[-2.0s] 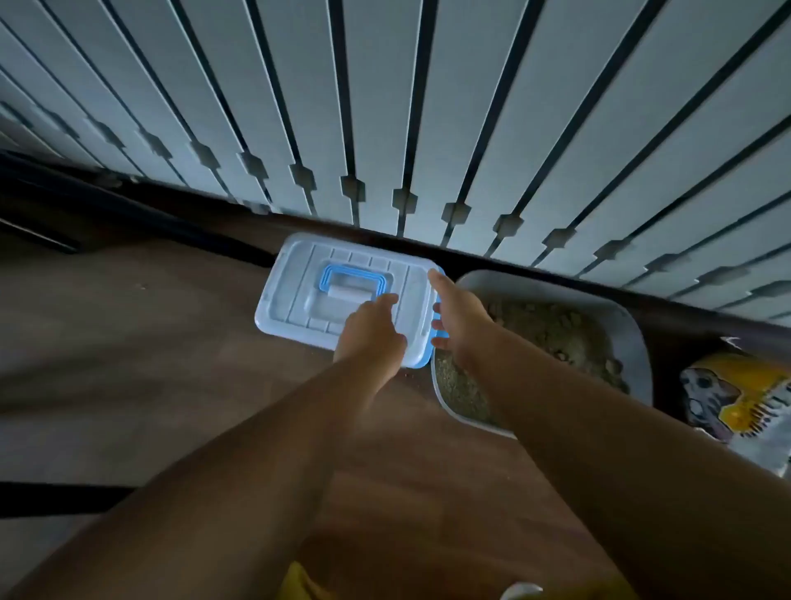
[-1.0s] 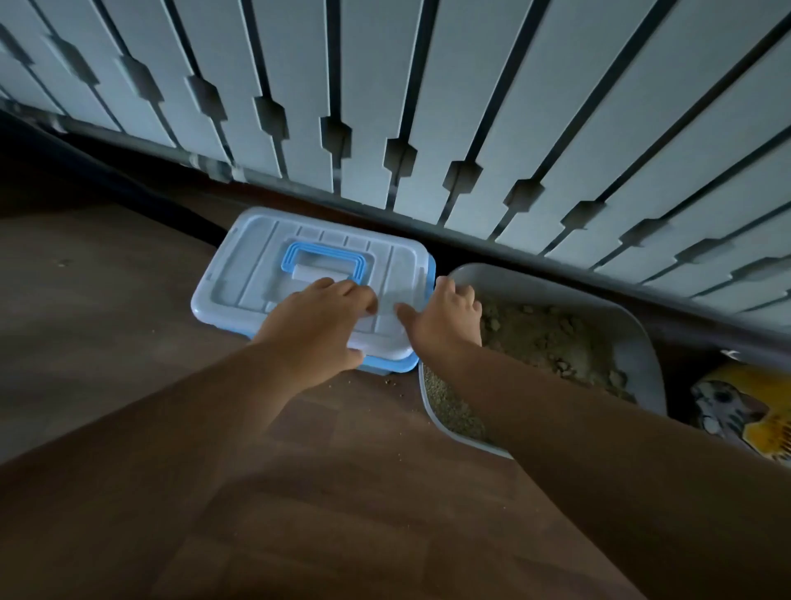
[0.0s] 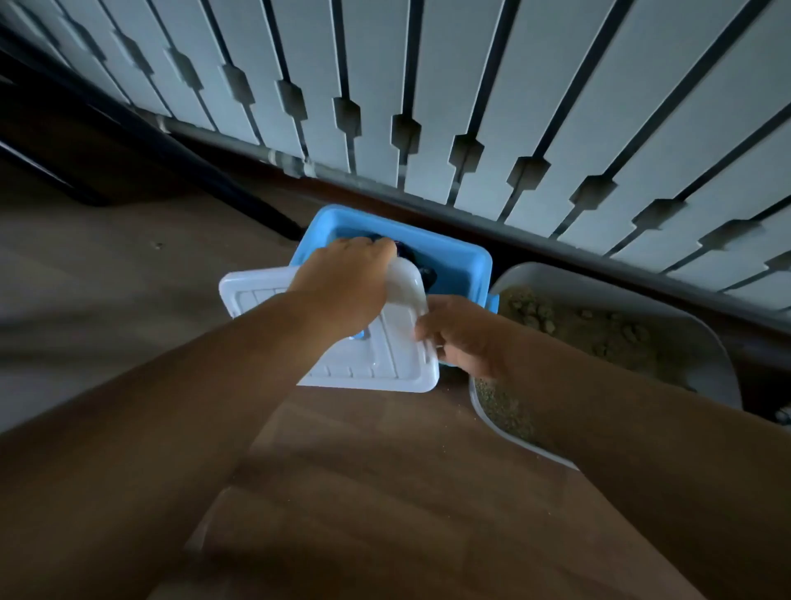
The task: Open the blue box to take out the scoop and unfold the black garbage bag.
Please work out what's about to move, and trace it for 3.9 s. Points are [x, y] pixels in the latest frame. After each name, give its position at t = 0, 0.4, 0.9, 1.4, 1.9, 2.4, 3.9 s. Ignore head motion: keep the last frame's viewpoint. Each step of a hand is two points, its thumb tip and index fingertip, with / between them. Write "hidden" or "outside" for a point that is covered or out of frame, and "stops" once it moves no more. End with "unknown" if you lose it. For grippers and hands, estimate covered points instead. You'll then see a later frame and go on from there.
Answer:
white box lid with blue handle: [336, 327] [318, 397] [335, 423] stops
cream slotted litter scoop: hidden [400, 324] [400, 324] [426, 311] [456, 295] [556, 347] [669, 484]
left hand: [370, 276]/[381, 267] [372, 362]/[382, 353] [390, 363]/[394, 358] [431, 313]/[438, 288] [470, 317]/[473, 301] [583, 400]/[588, 371] [544, 362]/[562, 329]
right hand: [418, 341]/[400, 326] [465, 296]/[459, 305] [445, 333]/[443, 340] [459, 305]/[456, 312] [495, 306]/[486, 314] [578, 406]/[565, 402] [616, 402]/[621, 411]

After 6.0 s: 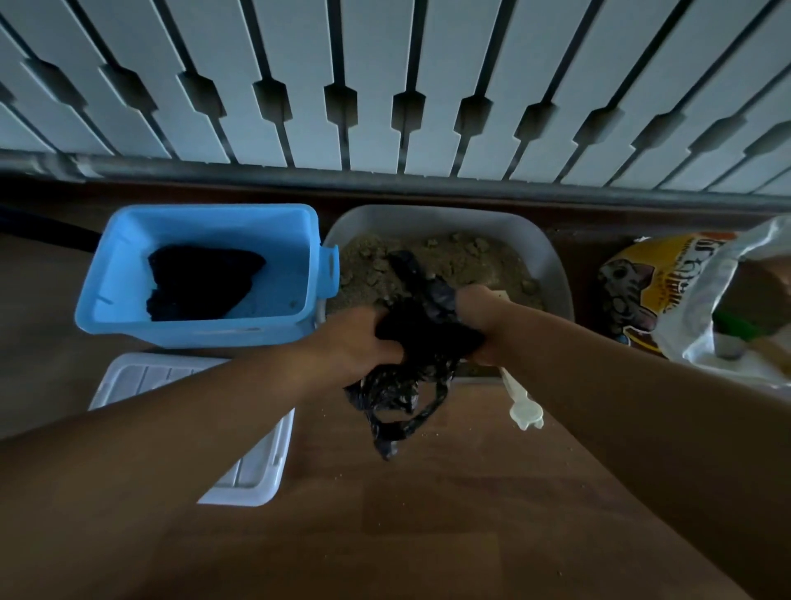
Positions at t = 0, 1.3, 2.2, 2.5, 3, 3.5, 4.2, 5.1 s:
black garbage bag: [414, 346] [335, 456] [365, 435] [382, 428] [397, 461] [448, 494] [439, 475] [425, 460]
left hand: [414, 354]/[410, 342] [344, 376]/[348, 388] [392, 374]/[376, 389] [350, 436]/[331, 428] [377, 431]/[380, 451] [387, 451]/[392, 464] [354, 430]/[378, 426] [342, 442]/[338, 448]
right hand: [439, 301]/[435, 310] [415, 394]/[433, 396] [420, 388]/[427, 382] [431, 378]/[399, 363] [443, 441]/[437, 430] [529, 472]/[523, 485] [494, 444]/[482, 462] [442, 520]/[428, 485]

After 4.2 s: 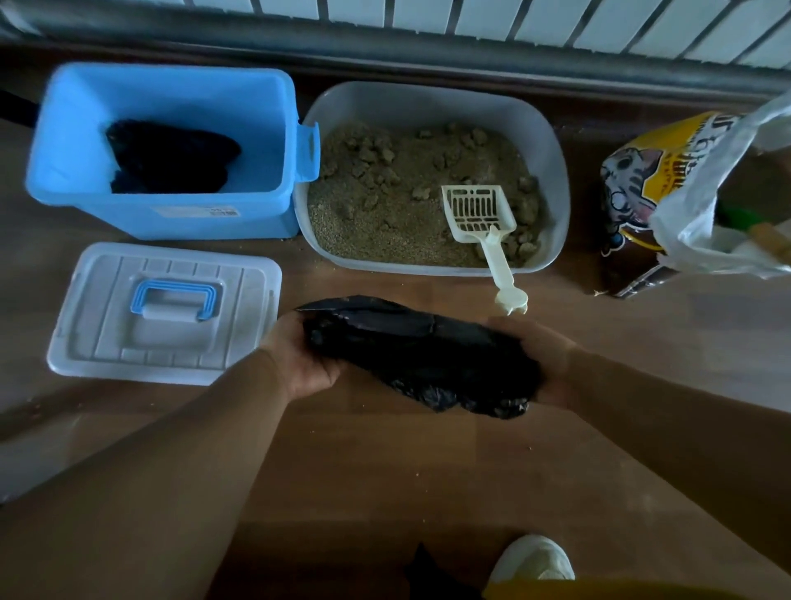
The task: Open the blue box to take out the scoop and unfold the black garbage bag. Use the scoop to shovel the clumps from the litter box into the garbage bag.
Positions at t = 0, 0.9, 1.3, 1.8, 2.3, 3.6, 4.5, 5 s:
cream slotted litter scoop: [488, 236] [488, 236] [488, 236] [488, 236] [488, 236] [482, 237] [551, 198] [534, 195]
black garbage bag: [420, 354] [408, 344] [427, 358] [421, 354] [438, 358] [446, 349] [458, 369] [456, 368]
left hand: [338, 317]/[362, 316] [327, 334]/[324, 342] [367, 348]/[359, 372] [440, 371]/[451, 352] [399, 397]/[390, 315] [399, 275]/[397, 288] [376, 357]/[368, 311] [398, 330]/[368, 304]
right hand: [477, 327]/[463, 344] [421, 392]/[408, 362] [455, 405]/[441, 343] [464, 371]/[460, 352] [504, 407]/[476, 320] [465, 276]/[490, 267] [590, 209]/[584, 195] [578, 206]/[563, 187]

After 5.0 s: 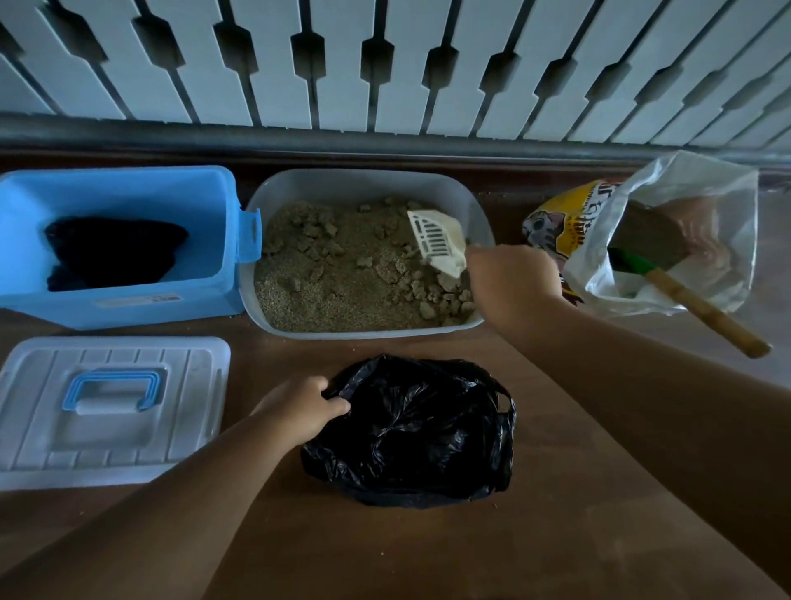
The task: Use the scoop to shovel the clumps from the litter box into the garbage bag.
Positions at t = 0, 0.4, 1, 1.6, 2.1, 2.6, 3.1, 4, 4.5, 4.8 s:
cream slotted litter scoop: [457, 261] [479, 281] [426, 291] [435, 318] [419, 362] [418, 417] [410, 431] [420, 300] [450, 290] [421, 305]
black garbage bag: [413, 429] [422, 427] [419, 432] [409, 444] [395, 453] [388, 459] [387, 460] [389, 456] stops
left hand: [350, 397]/[321, 372] [357, 378]/[332, 361] [341, 389]/[317, 374] [334, 410]/[294, 392] [291, 442]/[285, 404] [289, 433]/[299, 419] [290, 430]/[306, 416] [309, 421]/[303, 419] [313, 417]/[307, 393] [309, 415]/[306, 389]
right hand: [497, 268]/[484, 252] [505, 280]/[496, 278] [437, 298]/[436, 297] [458, 337]/[443, 331] [451, 381]/[433, 371] [459, 423]/[439, 418] [430, 419]/[430, 420] [454, 308]/[457, 323] [464, 281]/[481, 297] [438, 306]/[437, 313]

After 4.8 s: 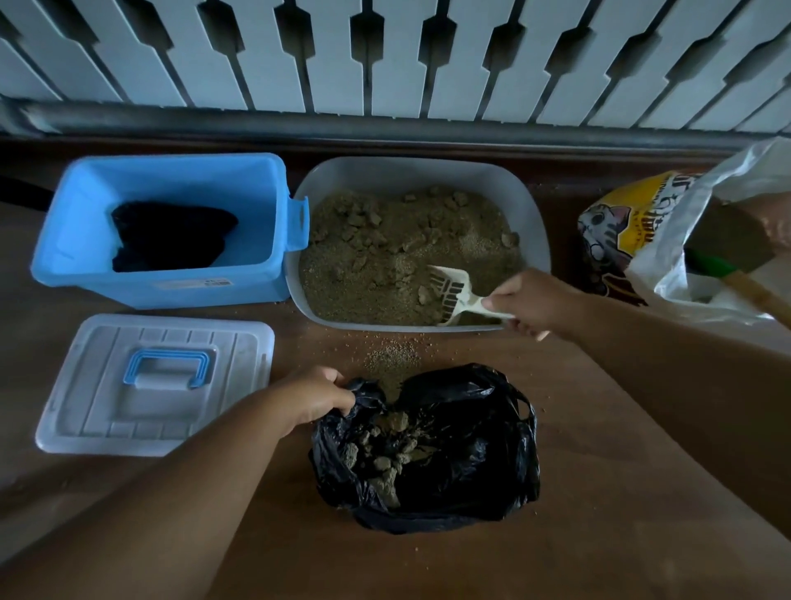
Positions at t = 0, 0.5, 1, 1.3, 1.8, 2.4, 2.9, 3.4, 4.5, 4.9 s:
cream slotted litter scoop: [466, 301] [465, 295] [463, 300] [465, 299] [466, 381] [472, 398] [466, 261] [400, 190] [463, 235] [463, 278]
left hand: [349, 405]/[346, 379] [354, 405]/[356, 397] [359, 403]/[343, 395] [354, 394]/[348, 394] [340, 396]/[347, 392] [315, 411]/[342, 396] [352, 354]/[349, 366] [343, 318]/[360, 341] [329, 332]/[338, 338] [338, 323]/[344, 344]
right hand: [485, 303]/[482, 309] [489, 306]/[480, 313] [490, 315]/[478, 325] [492, 315]/[481, 329] [501, 376]/[508, 397] [479, 379]/[495, 379] [500, 274]/[493, 286] [447, 209]/[430, 202] [479, 221]/[492, 237] [491, 265]/[490, 274]

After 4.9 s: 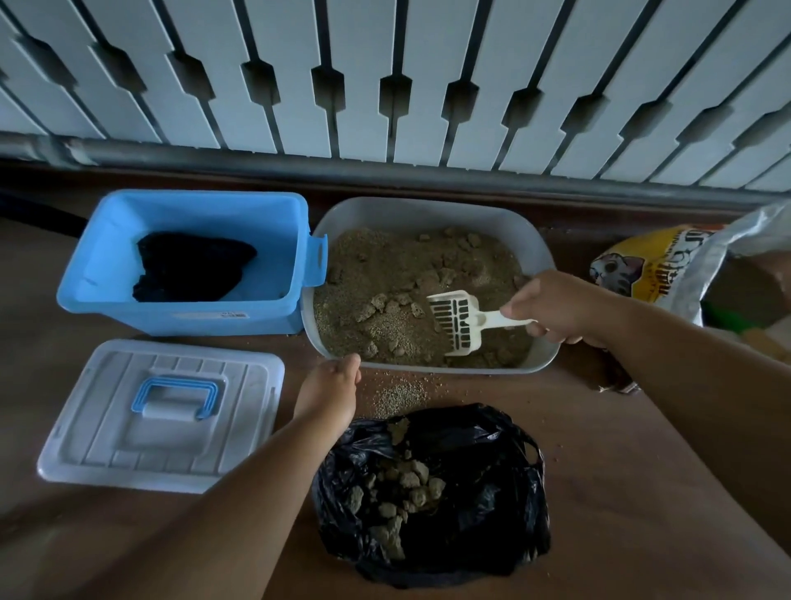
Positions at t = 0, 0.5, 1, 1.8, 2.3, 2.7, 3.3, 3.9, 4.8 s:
cream slotted litter scoop: [477, 320] [428, 340] [461, 316] [474, 313] [471, 354] [483, 432] [461, 330] [439, 306] [412, 330]
left hand: [350, 359]/[355, 381] [352, 355]/[358, 380] [352, 373]/[364, 398] [357, 367]/[373, 392] [397, 424]/[373, 413] [372, 413]/[368, 419] [361, 389]/[354, 406] [327, 345]/[337, 364] [322, 347]/[334, 374]
right hand: [505, 309]/[505, 318] [453, 349]/[447, 351] [498, 336]/[481, 348] [514, 332]/[498, 337] [524, 358]/[508, 372] [519, 408]/[526, 422] [510, 322]/[523, 340] [457, 292]/[469, 306] [447, 332]/[439, 340]

